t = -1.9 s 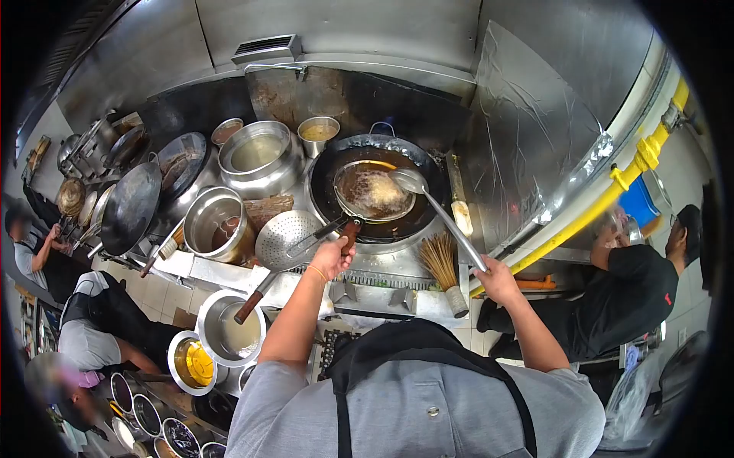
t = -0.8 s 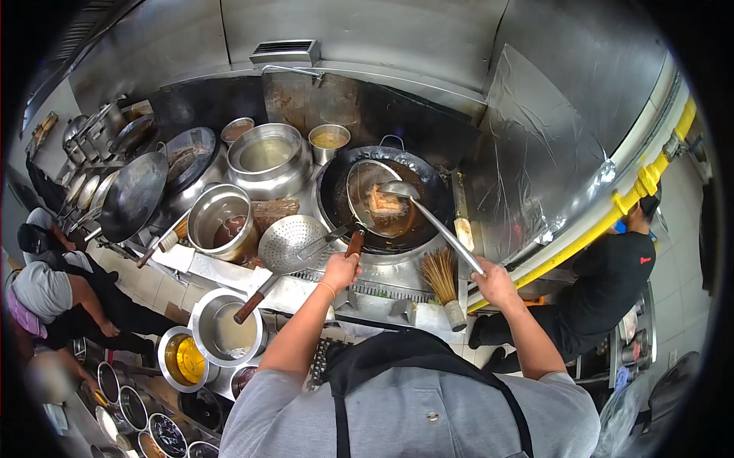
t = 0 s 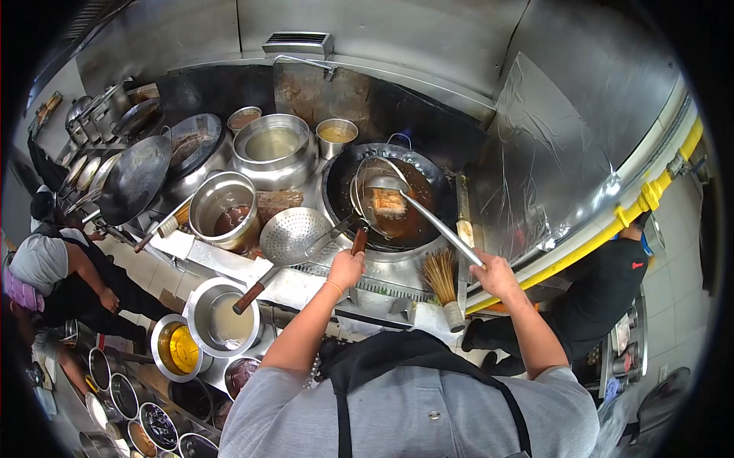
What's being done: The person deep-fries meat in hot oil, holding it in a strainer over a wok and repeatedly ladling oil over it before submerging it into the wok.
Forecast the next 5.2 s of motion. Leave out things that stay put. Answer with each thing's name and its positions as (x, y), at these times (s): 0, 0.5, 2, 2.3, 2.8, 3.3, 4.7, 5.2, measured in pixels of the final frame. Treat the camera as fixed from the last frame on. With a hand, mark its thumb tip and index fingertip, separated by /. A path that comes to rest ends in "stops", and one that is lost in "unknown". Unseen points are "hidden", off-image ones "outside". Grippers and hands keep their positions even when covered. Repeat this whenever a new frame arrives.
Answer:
long steel ladle with wooden grip: (424, 213) (434, 213) (426, 219) (435, 220) (434, 207) (422, 207) (451, 212) (422, 213)
piece of fried meat: (389, 203) (391, 203) (388, 205) (392, 202) (386, 197) (386, 199) (398, 191) (398, 191)
left hand: (361, 251)/(360, 262) (359, 250)/(359, 262) (361, 248)/(361, 260) (360, 246)/(362, 260) (363, 247)/(365, 259) (362, 249)/(363, 261) (361, 235)/(364, 246) (369, 274)/(356, 287)
right hand: (475, 265)/(475, 248) (480, 263)/(481, 247) (475, 271)/(476, 255) (482, 271)/(483, 255) (480, 266)/(482, 251) (472, 250)/(471, 238) (465, 268)/(469, 271) (443, 270)/(448, 253)

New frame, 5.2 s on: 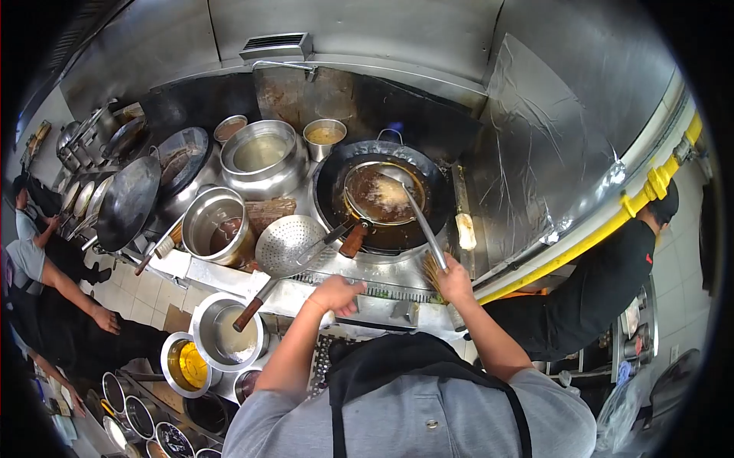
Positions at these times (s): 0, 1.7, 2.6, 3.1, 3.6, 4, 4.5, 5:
long steel ladle with wooden grip: (417, 212) (411, 233) stops
left hand: (364, 284)/(353, 296) (378, 421)/(371, 417) (343, 436)/(346, 437) (345, 432)/(344, 432) (347, 437)/(349, 438) (343, 449)/(343, 448) outside (354, 452)/(357, 456)
right hand: (442, 272)/(447, 254) (484, 408)/(485, 407) (478, 383)/(482, 387) (475, 393)/(478, 394) (479, 388)/(482, 396) (465, 381)/(468, 379) (427, 366)/(431, 370) (455, 377)/(457, 376)

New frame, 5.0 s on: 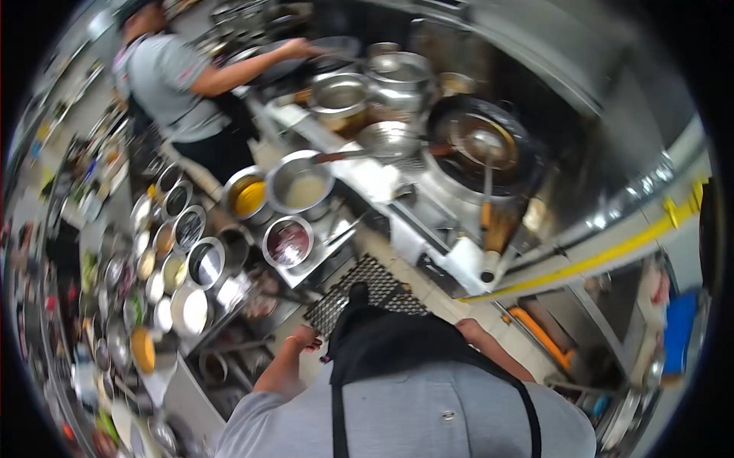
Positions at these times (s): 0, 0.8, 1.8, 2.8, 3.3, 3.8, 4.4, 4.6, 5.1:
wire mesh strainer with wooden handle: (477, 143) (477, 143) (480, 143) (471, 139) (451, 124) (469, 132) (461, 131) (451, 123) (454, 123)
long steel ladle with wooden grip: (489, 175) (487, 164) (527, 153) (515, 146) (506, 165) (521, 139) (511, 144) (507, 157) (513, 155)
piece of fried meat: hidden (469, 127) (490, 130) (485, 122) (462, 106) (479, 116) (472, 115) (460, 106) (462, 106)
left hand: (321, 333)/(320, 339) (422, 156)/(414, 154) (470, 151)/(466, 151) (452, 152)/(446, 152) (438, 149)/(430, 148) (453, 155)/(448, 153) (445, 154)/(440, 153) (436, 149)/(430, 149) (442, 151)/(436, 148)
right hand: (453, 327)/(455, 329) (480, 200)/(492, 199) (522, 191)/(521, 191) (511, 193)/(520, 186) (505, 189)/(504, 193) (533, 155)/(527, 157) (509, 170)/(509, 175) (502, 182)/(503, 186) (529, 170)/(521, 171)

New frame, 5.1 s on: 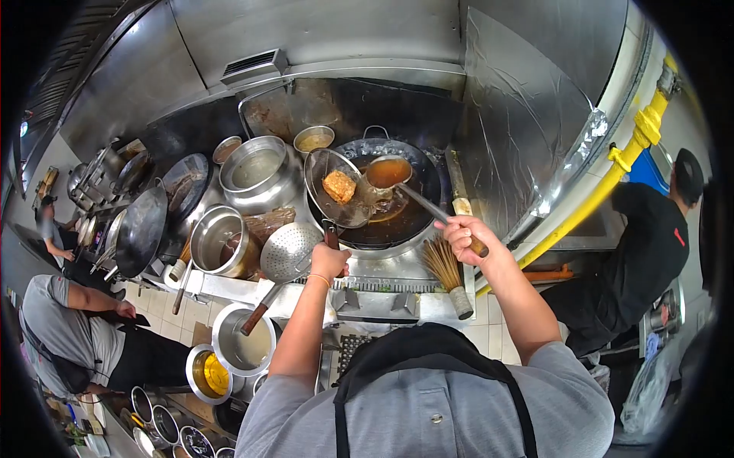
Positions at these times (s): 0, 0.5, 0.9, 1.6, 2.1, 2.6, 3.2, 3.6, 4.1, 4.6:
wire mesh strainer with wooden handle: (338, 195) (358, 193) (350, 197) (330, 193) (357, 195) (351, 197) (333, 194) (352, 199) (349, 202) (339, 203)
long steel ladle with wooden grip: (420, 200) (410, 175) (396, 183) (413, 207) (409, 175) (399, 181) (415, 211) (417, 192) (398, 186) (409, 207)
piece of fried meat: (338, 187) (361, 185) (353, 189) (329, 184) (360, 186) (355, 189) (334, 185) (358, 191) (351, 193) (340, 194)
left hand: (350, 251)/(343, 251) (369, 248)/(362, 250) (360, 249)/(354, 251) (344, 249)/(336, 253) (365, 250)/(358, 249) (359, 253)/(352, 254) (345, 251)/(337, 254) (362, 253)/(356, 257) (365, 256)/(356, 260) (359, 260)/(352, 267)
right hand: (450, 218)/(442, 221) (435, 197)/(430, 200) (420, 214)/(426, 219) (439, 228)/(436, 231) (433, 201)/(436, 204) (420, 222)/(424, 222) (438, 225)/(433, 229) (437, 212)/(444, 217) (419, 214)/(426, 218) (426, 236)/(430, 240)

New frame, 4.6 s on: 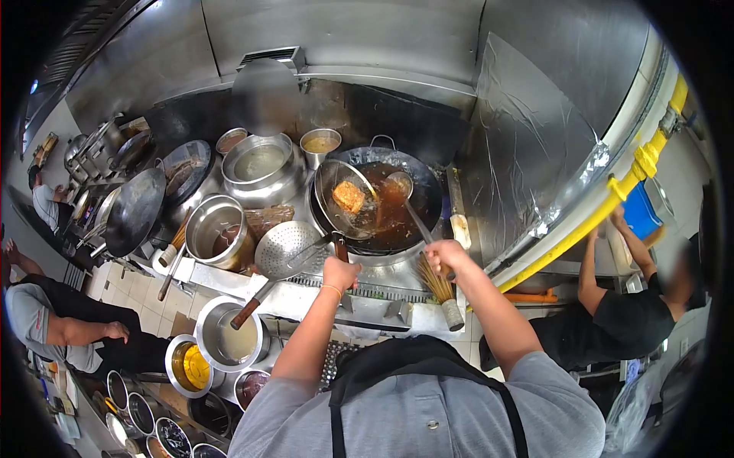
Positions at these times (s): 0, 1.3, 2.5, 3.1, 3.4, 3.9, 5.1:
wire mesh strainer with wooden handle: (346, 205) (333, 199) (354, 208) (330, 194) (353, 205) stops
long steel ladle with wooden grip: (415, 216) (416, 225) (404, 195) (413, 225) (420, 203) (412, 195) (422, 202)
piece of fried meat: (349, 197) (332, 190) (356, 200) (329, 185) (354, 198) stops
left hand: (360, 263)/(352, 270) (352, 262)/(341, 261) (366, 265)/(358, 265) (349, 257)/(337, 257) (367, 258)/(359, 259) stops
right hand: (429, 246)/(432, 250) (432, 250)/(431, 253) (422, 235)/(426, 237) (443, 241)/(433, 245) (445, 229)/(449, 233) (428, 219)/(433, 223) (447, 226)/(442, 227)

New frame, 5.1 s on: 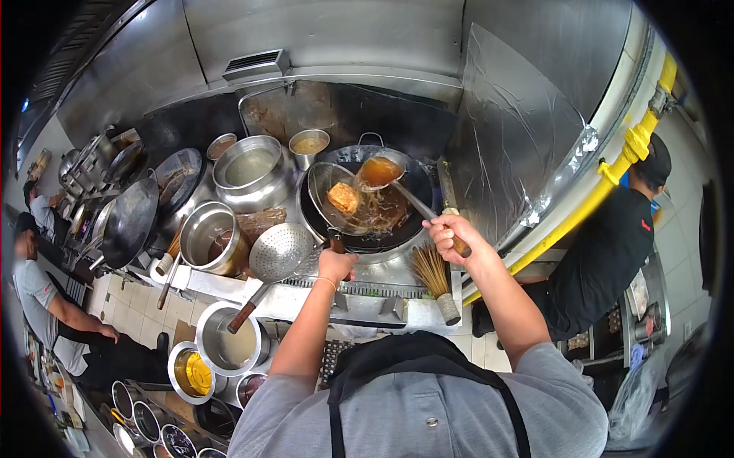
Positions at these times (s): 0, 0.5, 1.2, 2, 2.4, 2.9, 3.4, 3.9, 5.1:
wire mesh strainer with wooden handle: (341, 204) (344, 204) (323, 192) (347, 204) (351, 205) (357, 204) stops
long steel ladle with wooden grip: (409, 197) (399, 186) (407, 206) (412, 190) (403, 191) (398, 199) (400, 218) stops
piece of fried meat: (343, 198) (349, 196) (323, 182) (353, 200) (353, 198) (359, 197) stops
left hand: (357, 255)/(349, 258) (357, 254)/(350, 257) (342, 252)/(333, 253) (359, 249)/(353, 253) (355, 246)/(352, 251) (347, 256)/(344, 263) outside outside outside
right hand: (435, 219)/(430, 221) (417, 211)/(424, 214) (419, 240)/(422, 243) (433, 210)/(433, 213) (424, 210)/(421, 214) (422, 251)/(422, 235) (408, 294)/(402, 270) (336, 408)/(340, 407) (370, 431)/(371, 433)

